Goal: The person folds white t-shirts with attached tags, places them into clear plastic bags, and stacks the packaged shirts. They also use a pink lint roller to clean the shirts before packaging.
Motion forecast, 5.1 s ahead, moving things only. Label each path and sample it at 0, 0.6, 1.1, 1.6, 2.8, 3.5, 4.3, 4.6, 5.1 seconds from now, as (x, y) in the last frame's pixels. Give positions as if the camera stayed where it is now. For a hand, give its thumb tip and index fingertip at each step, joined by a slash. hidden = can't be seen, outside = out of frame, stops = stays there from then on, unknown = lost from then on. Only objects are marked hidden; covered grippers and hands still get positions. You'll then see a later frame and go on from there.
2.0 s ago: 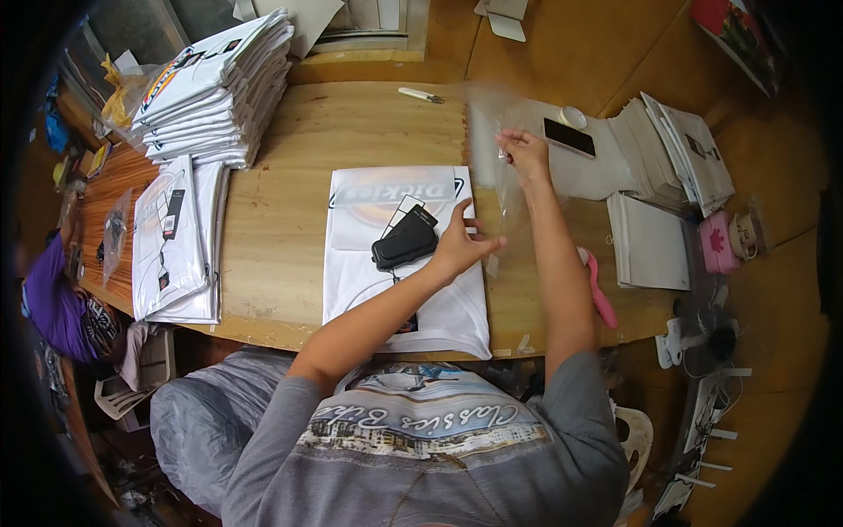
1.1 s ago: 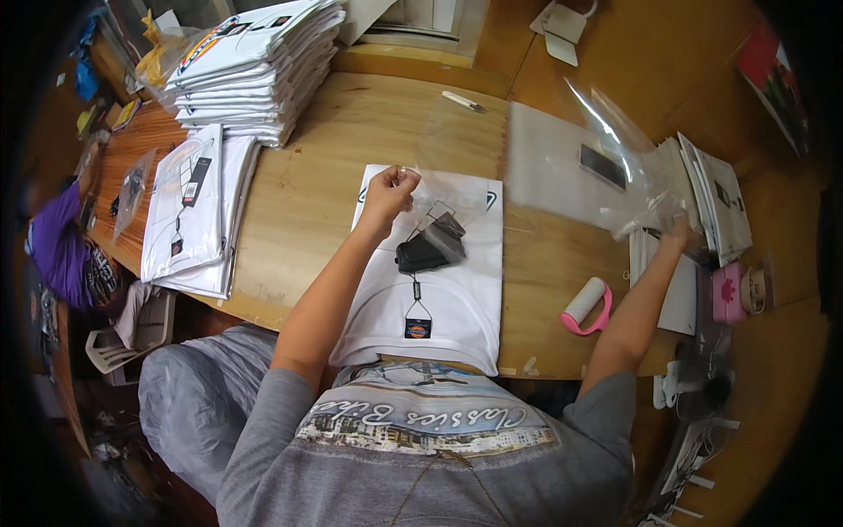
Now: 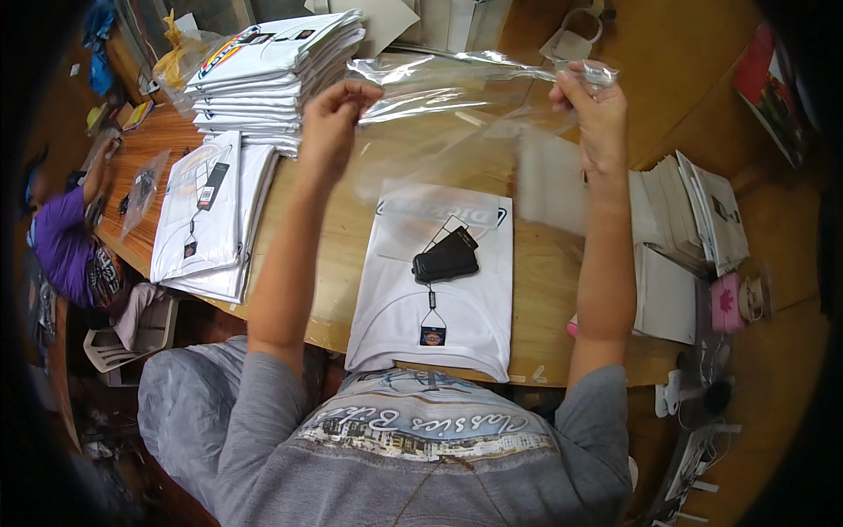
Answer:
clear plastic bag: (461, 132) (442, 131) (471, 156) (424, 138) (453, 123) (445, 176) (447, 175) (443, 220) (434, 288)
left hand: (365, 97)/(374, 85) (365, 68)/(376, 4) (465, 63)/(475, 18) (303, 10)/outside (379, 167)/(379, 166) (369, 231)/(370, 226) (376, 220)/(374, 223) (371, 241)/(368, 245) (350, 381)/(346, 382)
right hand: (561, 72)/(571, 65) (585, 110)/(560, 93) (530, 101)/(527, 34) (540, 87)/(537, 78) (513, 191)/(514, 190) (515, 254)/(518, 235) (514, 240)/(517, 235) (515, 261)/(514, 258) (503, 402)/(506, 400)

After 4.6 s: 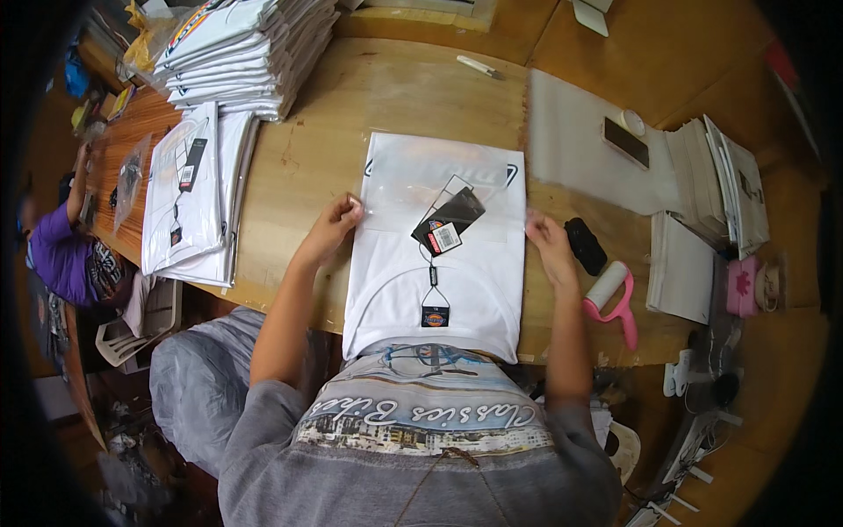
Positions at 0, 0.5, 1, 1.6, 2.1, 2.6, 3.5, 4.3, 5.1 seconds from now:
folded white t-shirt with tags: (439, 241) (439, 241) (385, 242) (411, 241) (448, 108) (436, 173) stops
clear plastic bag: (444, 178) (435, 256) (391, 245) (410, 246) (439, 113) (428, 177) (431, 182) (436, 185) (438, 180)
left hand: (362, 209)/(360, 213) (349, 364)/(345, 365) (477, 339)/(489, 330) (420, 142)/(432, 120) (295, 82)/(316, 83) (344, 249)/(337, 226) (352, 262)/(342, 249) (342, 285)/(358, 269) (348, 264)/(343, 259)
right hand: (526, 225)/(526, 221) (511, 381)/(514, 379) (550, 285)/(558, 266) (509, 254)/(517, 217) (597, 126)/(596, 120) (401, 271)/(398, 262) (379, 310)/(388, 307) (527, 286)/(510, 274) (518, 273)/(519, 269)

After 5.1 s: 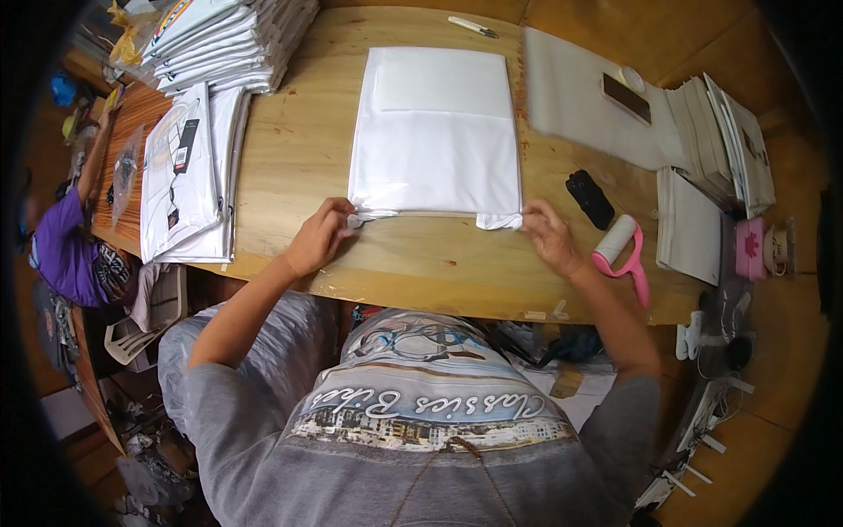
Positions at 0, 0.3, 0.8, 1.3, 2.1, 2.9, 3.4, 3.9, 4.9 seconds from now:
folded white t-shirt with tags: (437, 132) (437, 132) (437, 132) (437, 132) (445, 114) (419, 209) stops
clear plastic bag: (437, 134) (435, 132) (437, 131) (437, 129) (445, 114) (419, 209) stops
packaged white t-shirt: (178, 171) (178, 171) (178, 171) (178, 171) (178, 171) (178, 171) (178, 171) (179, 173) (198, 176)
left hand: (349, 226)/(343, 221) (346, 177)/(342, 187) (349, 178)/(341, 171) (399, 220)/(389, 178) (309, 79)/(242, 54) (435, 158)/(424, 134) (313, 176)/(288, 157) (186, 214)/(189, 231) (176, 225)/(176, 230)
right hand: (525, 228)/(525, 224) (530, 181)/(532, 181) (529, 184)/(534, 178) (443, 217)/(469, 178) (653, 155)/(668, 132) (442, 154)/(454, 126) (498, 164)/(522, 144) (515, 219)/(519, 203) (508, 221)/(520, 195)

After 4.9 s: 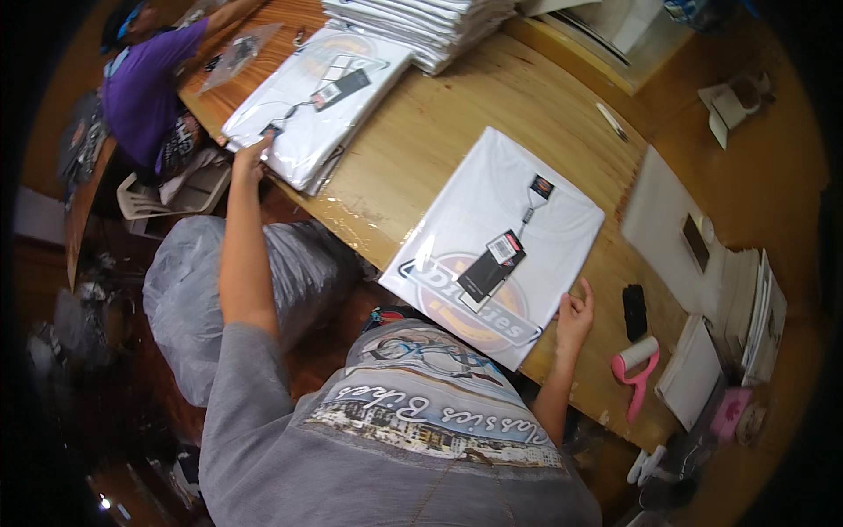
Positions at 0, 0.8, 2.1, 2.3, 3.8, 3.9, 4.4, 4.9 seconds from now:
packaged white t-shirt: (320, 100) (321, 98) (325, 65) (330, 45) (285, 82) stops
left hand: (272, 128)/(267, 133) (270, 139)/(252, 144) (266, 62)/(260, 59) (264, 20)/(260, 25) outside outside outside outside
right hand: (563, 296)/(583, 280) (568, 291)/(583, 276) (579, 288)/(591, 280) (579, 284)/(584, 275) (513, 131)/(507, 130) (504, 117)/(499, 115) (489, 113)/(484, 109) (481, 129)/(475, 122)

